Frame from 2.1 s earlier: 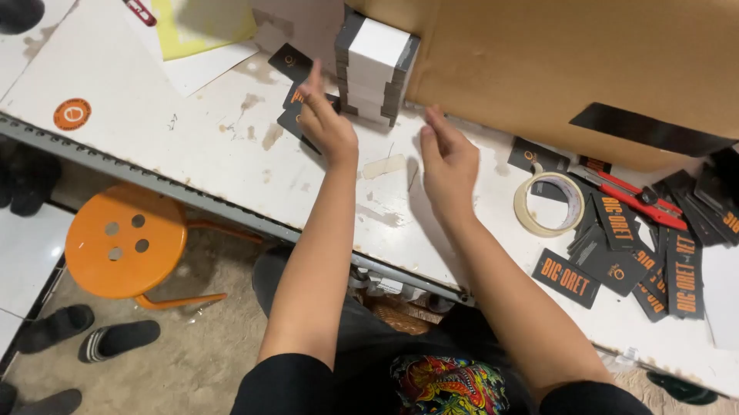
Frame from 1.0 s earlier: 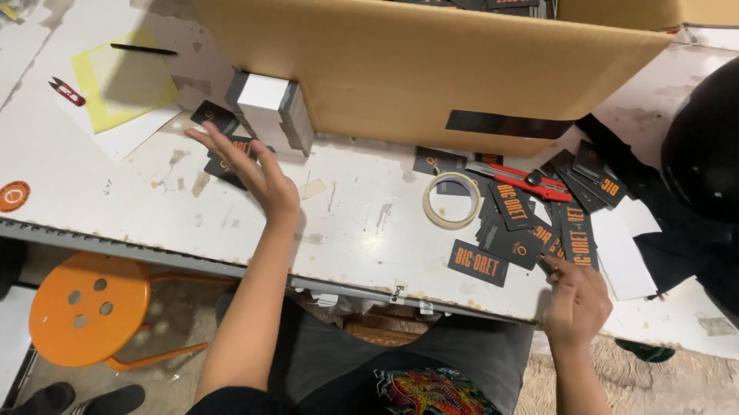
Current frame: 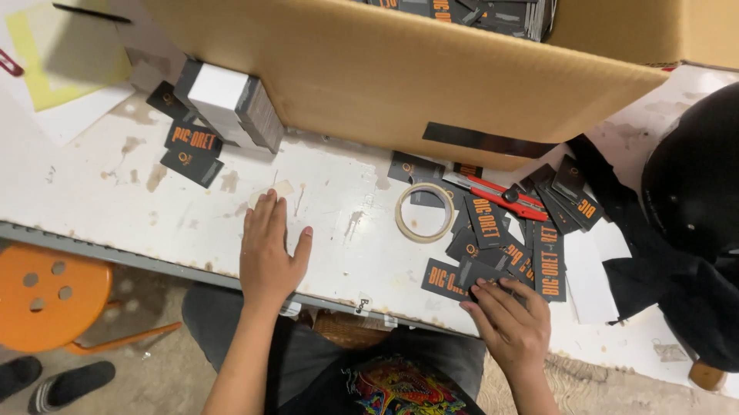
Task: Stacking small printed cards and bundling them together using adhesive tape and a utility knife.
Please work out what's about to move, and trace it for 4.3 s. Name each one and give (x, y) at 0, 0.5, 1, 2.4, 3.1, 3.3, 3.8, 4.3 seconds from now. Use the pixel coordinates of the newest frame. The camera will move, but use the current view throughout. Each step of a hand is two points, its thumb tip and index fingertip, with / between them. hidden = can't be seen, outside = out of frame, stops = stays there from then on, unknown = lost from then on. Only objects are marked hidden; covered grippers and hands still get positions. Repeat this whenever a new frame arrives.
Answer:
stack of black printed cards: (482, 278) (486, 264) (508, 265) (370, 243) (380, 268) (374, 269) (380, 279) (385, 277)
black card with orange print: hidden hidden hidden (430, 248) (394, 268) hidden hidden hidden
left hand: (308, 229)/(284, 198) (308, 225)/(282, 188) (315, 229)/(295, 198) (361, 228)/(382, 210) (373, 239)/(405, 245) (368, 234)/(401, 246) (388, 286)/(400, 272) (392, 290)/(406, 269)
right hand: (462, 300)/(472, 292) (474, 278)/(490, 257) (505, 279)/(513, 259) (443, 267)/(457, 265) (398, 249)/(401, 222) (366, 251)/(373, 230) (348, 319)/(385, 279) (372, 302)/(394, 283)

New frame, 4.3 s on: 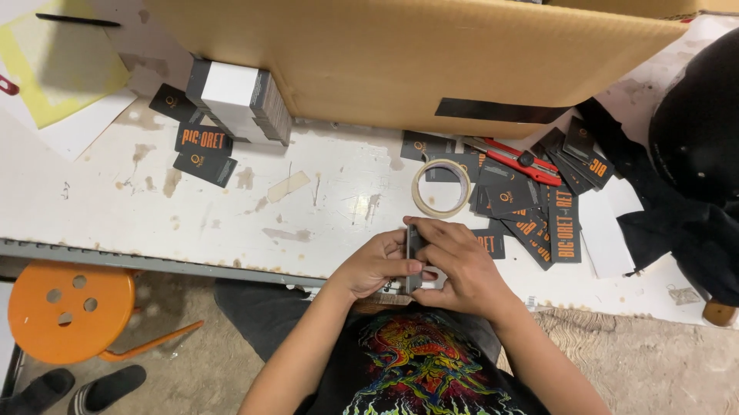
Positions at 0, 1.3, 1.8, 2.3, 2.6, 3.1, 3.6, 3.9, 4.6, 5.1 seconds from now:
stack of black printed cards: (412, 259) (401, 237) (412, 261) (408, 249) (409, 249) (415, 251) (388, 259) (390, 260) (387, 259) (385, 255)
black card with orange print: hidden (496, 197) (496, 197) (497, 198) (444, 231) hidden hidden hidden hidden hidden
left hand: (424, 271)/(432, 249) (396, 239)/(420, 221) (411, 263)/(422, 247) (410, 255)/(429, 231) (411, 260)/(419, 230) (420, 270)/(429, 238) (403, 262)/(417, 232) (407, 262)/(426, 231) (402, 262)/(418, 225) (406, 257)/(422, 227)
right hand: (405, 285)/(425, 264) (416, 253)/(406, 259) (402, 289)/(424, 263) (505, 220)/(507, 212) (459, 240)/(460, 234) (413, 293)/(416, 241) (391, 284)/(395, 256) (394, 289)/(396, 263) (387, 290)/(390, 262) (381, 287)/(390, 255)

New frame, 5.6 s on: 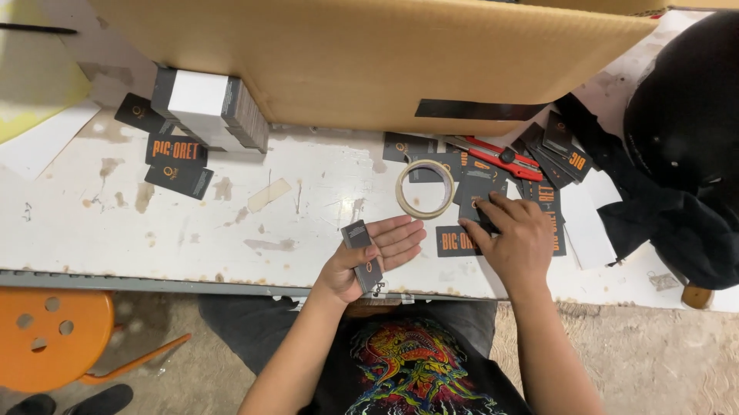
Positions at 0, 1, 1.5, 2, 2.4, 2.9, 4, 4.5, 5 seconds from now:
stack of black printed cards: (363, 256) (368, 260) (368, 264) (362, 257) (361, 257) (372, 265) (381, 260) (373, 252) (376, 253)
black card with orange print: hidden (472, 182) (472, 182) (473, 179) (495, 216) (380, 265) hidden hidden hidden
black card with orange print: hidden hidden hidden hidden (488, 190) (488, 190) (488, 190) (488, 188) (401, 260)
left hand: (378, 249)/(409, 217) (384, 257)/(405, 232) (387, 264)/(399, 236) (374, 250)/(409, 224) (371, 247)/(408, 225) (381, 259)/(401, 243) (402, 269)/(412, 237) (393, 260)/(412, 232) (388, 246)/(412, 237)
right hand: (463, 217)/(479, 203) (359, 296)/(379, 248) (370, 295)/(375, 258) (450, 216)/(468, 188) (540, 213)/(532, 205) (375, 225)/(371, 227) (395, 288)/(375, 220) (465, 203)/(499, 198) (421, 257)/(400, 255)

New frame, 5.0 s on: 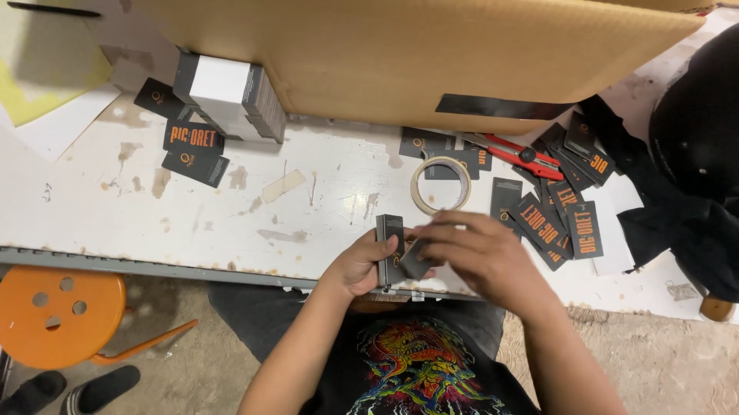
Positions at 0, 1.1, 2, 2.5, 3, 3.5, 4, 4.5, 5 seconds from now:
black card with orange print: (537, 222) (537, 222) (462, 239) (445, 243) hidden hidden hidden hidden hidden
black BIG ORET card: (491, 237) (491, 237) (491, 237) (491, 237) (491, 237) (491, 237) (492, 234) (440, 252) (432, 246)
left hand: (403, 243)/(427, 236) (412, 262)/(425, 228) (406, 256)/(427, 239) (408, 254)/(416, 228) (398, 245)/(416, 223) (416, 278)/(428, 242) (404, 255)/(421, 229) (401, 258)/(419, 236) (401, 257)/(422, 239)
right hand: (437, 256)/(416, 253) (394, 289)/(407, 258) (451, 252)/(456, 260) (451, 245)/(446, 235) (387, 294)/(390, 248) (401, 292)/(406, 245) (493, 245)/(502, 221) (437, 252)/(437, 264) (447, 249)/(456, 229)

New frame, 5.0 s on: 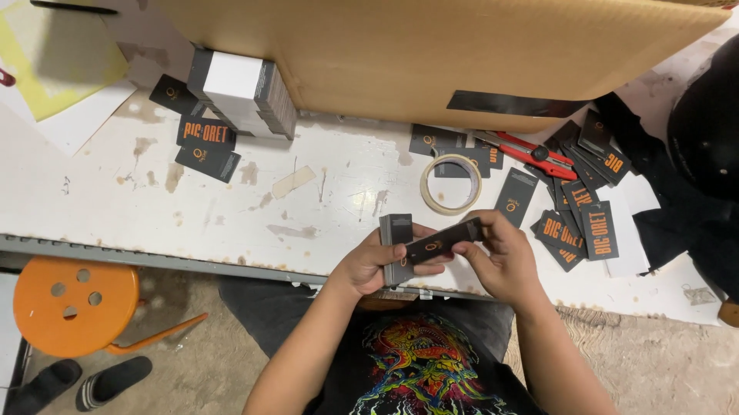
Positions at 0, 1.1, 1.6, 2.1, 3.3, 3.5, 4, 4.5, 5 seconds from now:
stack of black printed cards: (397, 248) (401, 248) (406, 253) (407, 250) (418, 245) (419, 241) (420, 261) (422, 275) (430, 258)
left hand: (410, 253)/(432, 236) (421, 257)/(430, 232) (426, 252)/(433, 237) (431, 262)/(434, 240) (398, 209)/(405, 225) (400, 219)/(411, 211) (438, 269)/(444, 246) (442, 258)/(449, 249) (450, 293)/(452, 266)
right hand: (457, 247)/(466, 227) (399, 283)/(419, 257) (394, 282)/(427, 263) (398, 294)/(426, 257) (413, 253)/(420, 238) (423, 248)/(428, 238) (421, 311)/(434, 246) (430, 305)/(421, 226) (426, 290)/(429, 210)

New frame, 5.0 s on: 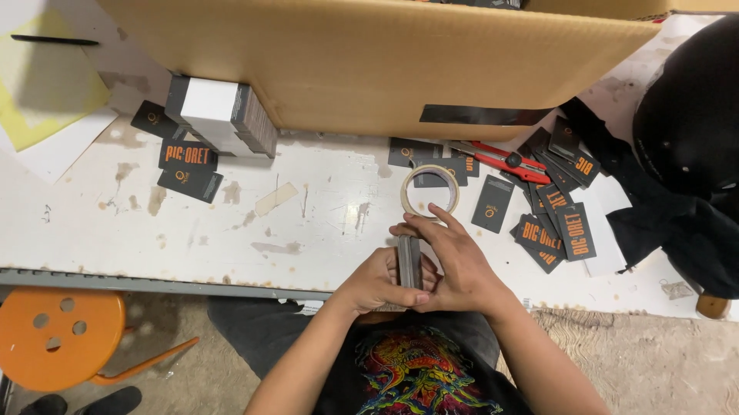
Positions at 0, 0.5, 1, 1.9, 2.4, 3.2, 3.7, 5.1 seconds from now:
stack of black printed cards: (409, 265) (405, 274) (406, 272) (391, 266) (390, 270) (395, 262) (393, 255) (389, 263)
black BIG ORET card: (576, 232) (576, 232) (576, 232) (576, 231) (495, 262) (434, 237) (387, 242) hidden
left hand: (431, 299)/(432, 272) (412, 272)/(422, 246) (417, 268)/(424, 250) (384, 261)/(413, 244) (385, 260)/(418, 253) (395, 260)/(408, 240) (401, 258)/(415, 229) (401, 274)/(411, 239)
right hand: (407, 298)/(404, 219) (400, 309)/(406, 217) (394, 327)/(391, 232) (560, 244)/(594, 228) (500, 254)/(498, 269) (448, 236)/(457, 226) (408, 260)/(414, 253) (468, 221)/(500, 203)

